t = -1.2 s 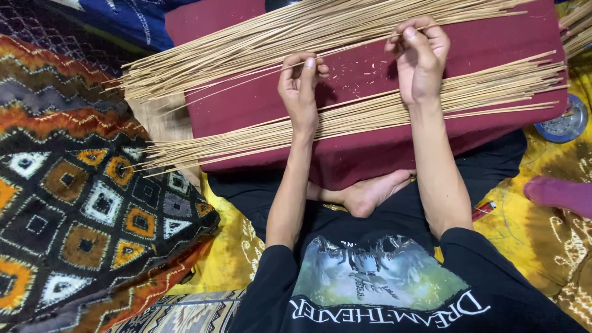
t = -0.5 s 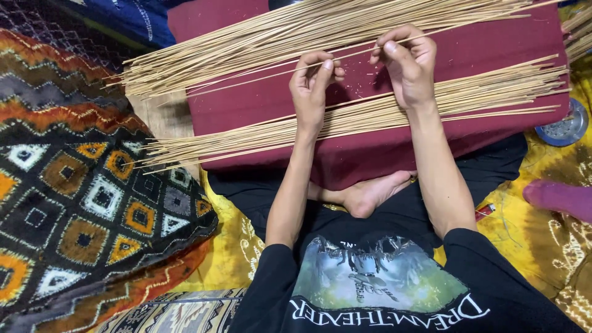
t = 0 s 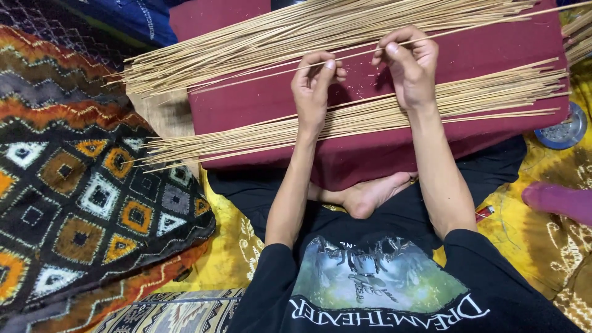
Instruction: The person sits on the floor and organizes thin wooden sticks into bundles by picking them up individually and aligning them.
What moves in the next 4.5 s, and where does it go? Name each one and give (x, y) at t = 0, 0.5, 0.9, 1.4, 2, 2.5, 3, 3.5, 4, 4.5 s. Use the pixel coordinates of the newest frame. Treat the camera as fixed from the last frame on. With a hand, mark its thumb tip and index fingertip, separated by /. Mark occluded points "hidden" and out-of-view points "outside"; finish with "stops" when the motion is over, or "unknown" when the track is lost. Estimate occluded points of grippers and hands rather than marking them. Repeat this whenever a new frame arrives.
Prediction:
thin wooden stick: (385, 48) (410, 43) (442, 36) (474, 29) (499, 35) (503, 42) (484, 33) (409, 51) (368, 77) (330, 76)
left hand: (332, 65)/(333, 55) (321, 65)/(320, 56) (334, 67)/(334, 59) (331, 64)/(332, 56) (331, 62)/(331, 55) (326, 81)/(319, 50) (285, 59)/(288, 50) (311, 73)/(312, 65) (315, 90)/(315, 86) (302, 80)/(302, 77)
right hand: (386, 48)/(386, 42) (395, 46)/(393, 40) (388, 48)/(388, 44) (387, 48)/(388, 42) (370, 58)/(372, 49) (370, 63)/(372, 57) (405, 42)/(407, 33) (367, 62)/(368, 53) (362, 80)/(361, 74) (396, 65)/(395, 60)

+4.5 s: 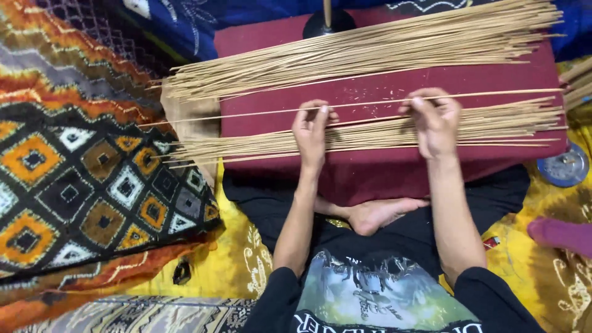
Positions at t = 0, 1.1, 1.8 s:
thin wooden stick: (352, 105) (315, 116) (319, 106)
left hand: (325, 106)/(325, 103) (368, 111)/(368, 103) (377, 105)/(377, 97)
right hand: (415, 100)/(415, 96) (421, 103)/(423, 95) (432, 98)/(429, 91)

